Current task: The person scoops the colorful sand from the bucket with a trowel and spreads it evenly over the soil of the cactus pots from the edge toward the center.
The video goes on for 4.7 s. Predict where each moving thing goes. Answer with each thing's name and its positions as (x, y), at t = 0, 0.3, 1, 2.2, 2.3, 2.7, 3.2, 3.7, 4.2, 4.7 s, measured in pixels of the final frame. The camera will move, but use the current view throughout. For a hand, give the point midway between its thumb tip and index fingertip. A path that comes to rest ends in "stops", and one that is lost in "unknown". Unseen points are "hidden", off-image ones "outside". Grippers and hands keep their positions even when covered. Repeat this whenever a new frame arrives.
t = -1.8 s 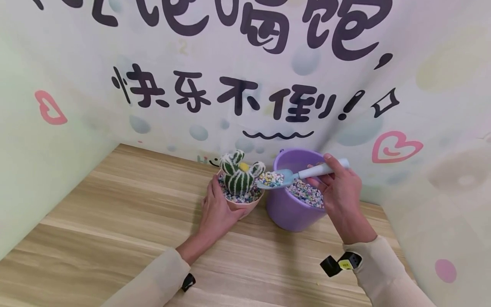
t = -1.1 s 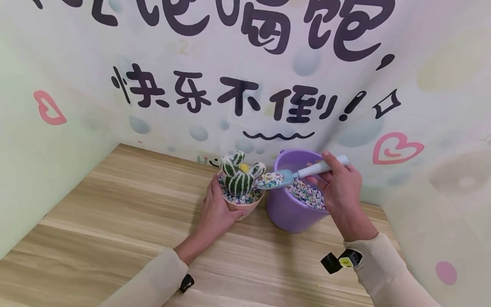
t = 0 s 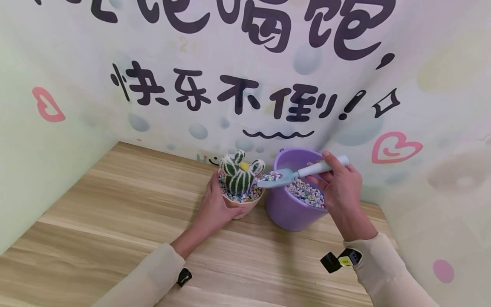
light blue trowel: (295, 174) (296, 173) (295, 175) (294, 173) (294, 173) (294, 173) (292, 171) (301, 168) (319, 165) (329, 166)
right hand: (324, 152) (323, 150) (321, 151) (318, 145) (318, 145) (316, 143) (310, 140) (324, 140) (348, 139) (357, 142)

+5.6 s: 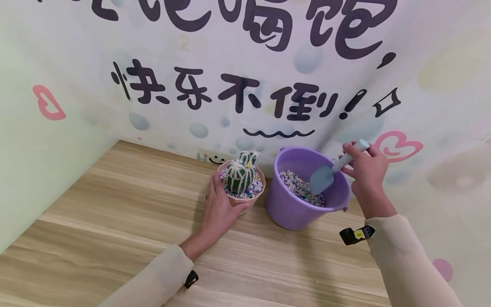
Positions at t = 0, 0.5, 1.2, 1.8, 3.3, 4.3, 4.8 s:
light blue trowel: (334, 170) (337, 172) (333, 176) (328, 177) (315, 177) (310, 179) (311, 177)
right hand: (347, 142) (341, 146) (337, 152) (335, 155) (322, 157) (326, 155) (330, 155)

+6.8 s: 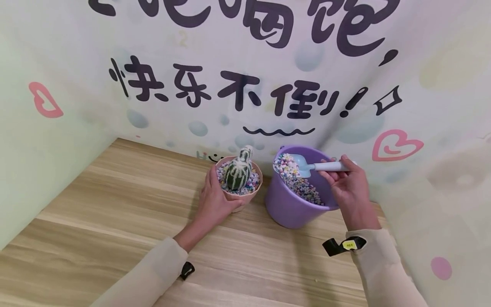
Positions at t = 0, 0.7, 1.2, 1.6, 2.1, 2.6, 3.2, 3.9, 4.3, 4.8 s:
light blue trowel: (312, 166) (305, 173) (299, 173) (294, 171) (291, 170) stops
right hand: (342, 156) (339, 165) (334, 166) (327, 161) (321, 157) (318, 155) stops

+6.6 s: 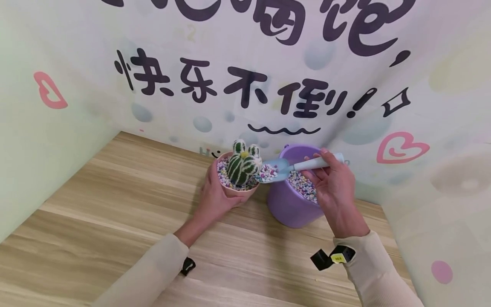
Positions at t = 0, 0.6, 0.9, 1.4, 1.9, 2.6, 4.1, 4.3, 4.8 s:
light blue trowel: (293, 167) (293, 167) (294, 166) (294, 166) (293, 165) (292, 166) (314, 154) (319, 151) (330, 152)
right hand: (322, 149) (322, 149) (323, 148) (322, 147) (319, 145) (316, 143) (343, 132) (351, 130) (361, 131)

